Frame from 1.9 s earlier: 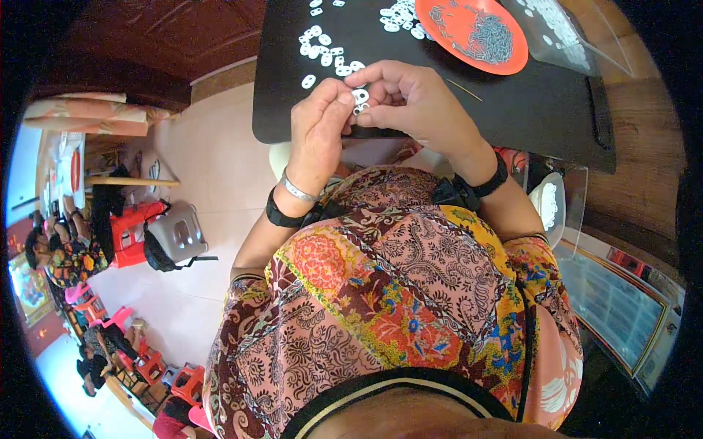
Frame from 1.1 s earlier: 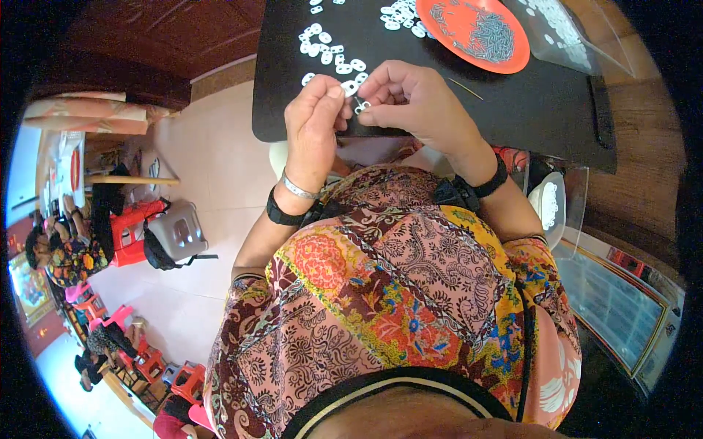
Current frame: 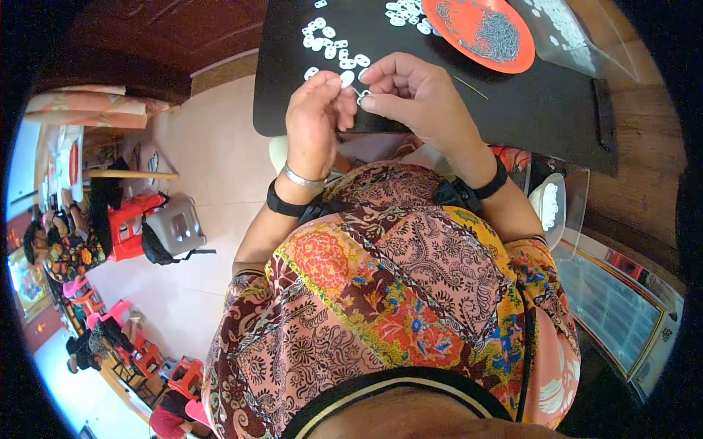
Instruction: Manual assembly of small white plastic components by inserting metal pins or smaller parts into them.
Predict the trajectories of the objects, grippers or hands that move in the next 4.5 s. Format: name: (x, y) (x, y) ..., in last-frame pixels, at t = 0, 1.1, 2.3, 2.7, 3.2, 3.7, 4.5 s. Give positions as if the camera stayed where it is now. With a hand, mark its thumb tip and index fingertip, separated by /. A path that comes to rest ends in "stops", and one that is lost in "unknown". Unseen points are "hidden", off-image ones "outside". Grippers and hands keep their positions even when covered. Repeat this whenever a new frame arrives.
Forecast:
white oval plastic shell: (346, 79) (353, 80) (356, 82) (359, 85) (358, 87) (357, 85) (360, 91)
left hand: (330, 77)/(346, 87) (340, 79)/(353, 95) (343, 82)/(354, 96) (349, 85)/(356, 98) (344, 85)/(358, 96) (343, 83)/(355, 96) (348, 90)/(356, 101)

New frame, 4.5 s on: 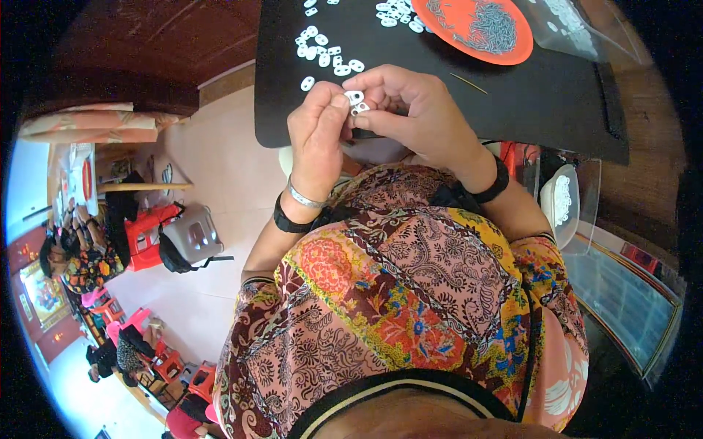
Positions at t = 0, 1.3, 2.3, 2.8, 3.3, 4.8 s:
white oval plastic shell: (354, 98) (357, 95) (356, 95) (329, 43) (342, 5) outside
small white two-hole plastic insert: (359, 109) (362, 106) (362, 101) (371, 56) (370, 16) (365, 25)
left hand: (341, 98)/(351, 109) (344, 97)/(355, 109) (343, 97)/(353, 110) (319, 43)/(334, 57) (330, 5)/(345, 17) outside/(333, 10)
right hand: (359, 121)/(347, 92) (362, 117)/(350, 90) (362, 111)/(350, 90) (370, 68)/(362, 49) (367, 20)/(366, 15) (545, 52)/(545, 47)

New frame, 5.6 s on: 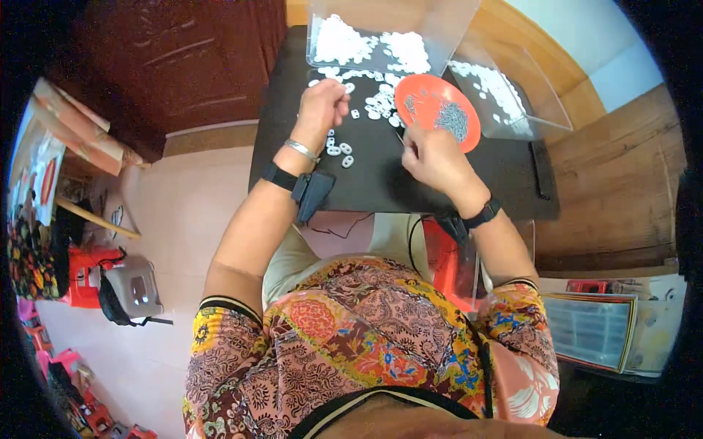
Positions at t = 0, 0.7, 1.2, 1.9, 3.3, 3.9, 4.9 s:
white oval plastic shell: (348, 88) (347, 90) (348, 93) (342, 88) (335, 83) (332, 80) hidden
wooden toothpick: (400, 138) (364, 89) (365, 92) (364, 97) (373, 147) stops
left hand: (341, 85)/(347, 99) (340, 89)/(343, 102) (341, 92)/(345, 105) (335, 90)/(339, 101) (327, 81)/(335, 91) (320, 80)/(330, 90) (354, 115)/(352, 106)
right hand: (411, 146)/(412, 145) (374, 91)/(371, 88) (371, 94)/(369, 91) (375, 97)/(373, 96) (364, 105)/(368, 102) (364, 102)/(368, 104) (375, 90)/(381, 88)

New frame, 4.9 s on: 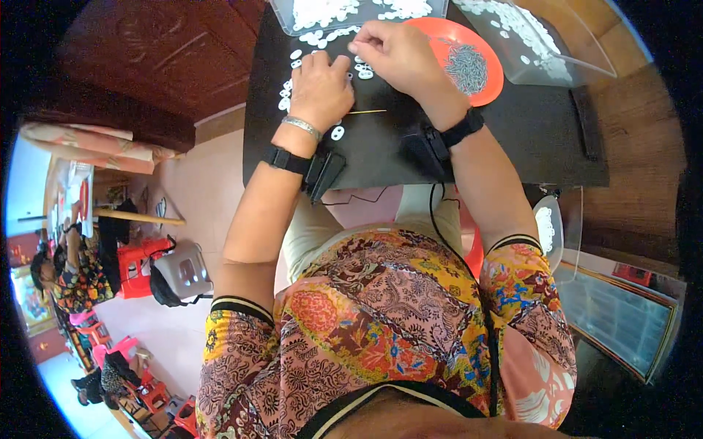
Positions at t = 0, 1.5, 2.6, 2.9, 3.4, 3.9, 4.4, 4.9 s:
small white two-hole plastic insert: (348, 76) (341, 66) (337, 62) (335, 64) (328, 55) (325, 57) (329, 62) (334, 64)
left hand: (346, 78)/(343, 69) (345, 72)/(344, 83) (339, 69)/(338, 75) (342, 71)/(342, 79) (328, 61)/(335, 68) (327, 63)/(332, 72) (329, 68)/(332, 78) (333, 70)/(333, 82)
right hand: (354, 47)/(364, 44) (354, 71)/(358, 70) (344, 64)/(352, 66) (346, 65)/(350, 67) (342, 46)/(342, 55) (345, 45)/(346, 53) (339, 57)/(348, 65) (340, 58)/(350, 65)

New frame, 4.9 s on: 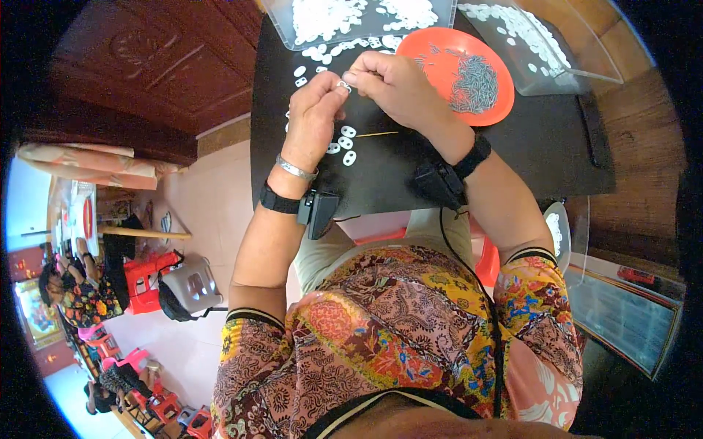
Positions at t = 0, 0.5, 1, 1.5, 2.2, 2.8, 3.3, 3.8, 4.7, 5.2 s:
white oval plastic shell: (348, 131) (348, 131) (348, 131) (346, 107) (347, 71) (343, 72) (344, 69) (346, 70) (338, 80) (344, 73)
small white two-hole plastic insert: (344, 86) (323, 77) (302, 70) (310, 70) (322, 78) (329, 82) (331, 84) (335, 86) stops
left hand: (342, 89)/(342, 102) (342, 90)/(344, 103) (297, 73)/(306, 81) (307, 73)/(316, 81) (318, 78)/(327, 88) (321, 80)/(333, 88) (323, 82)/(332, 93) (329, 84)/(334, 96) stops
right hand: (349, 77)/(359, 83) (345, 79)/(356, 83) (356, 130)/(341, 116) (350, 102)/(342, 95) (354, 69)/(341, 64) (346, 71)/(337, 64) (349, 68)/(339, 64) (348, 70)/(338, 63) (343, 79)/(334, 72) (348, 72)/(339, 67)

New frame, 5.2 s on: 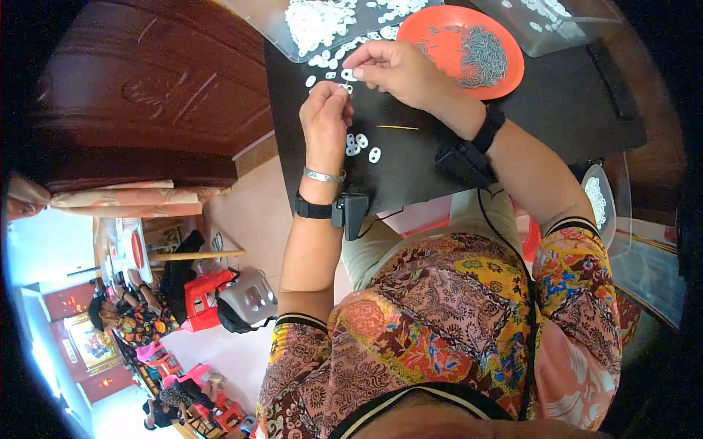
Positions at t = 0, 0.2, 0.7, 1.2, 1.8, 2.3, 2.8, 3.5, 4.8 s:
left hand: (340, 88)/(347, 100) (342, 88)/(348, 100) (341, 88)/(348, 98) (335, 86)/(352, 95) stops
right hand: (353, 73)/(344, 69) (353, 72)/(344, 68) (349, 84)/(340, 76) (352, 99)/(342, 78) stops

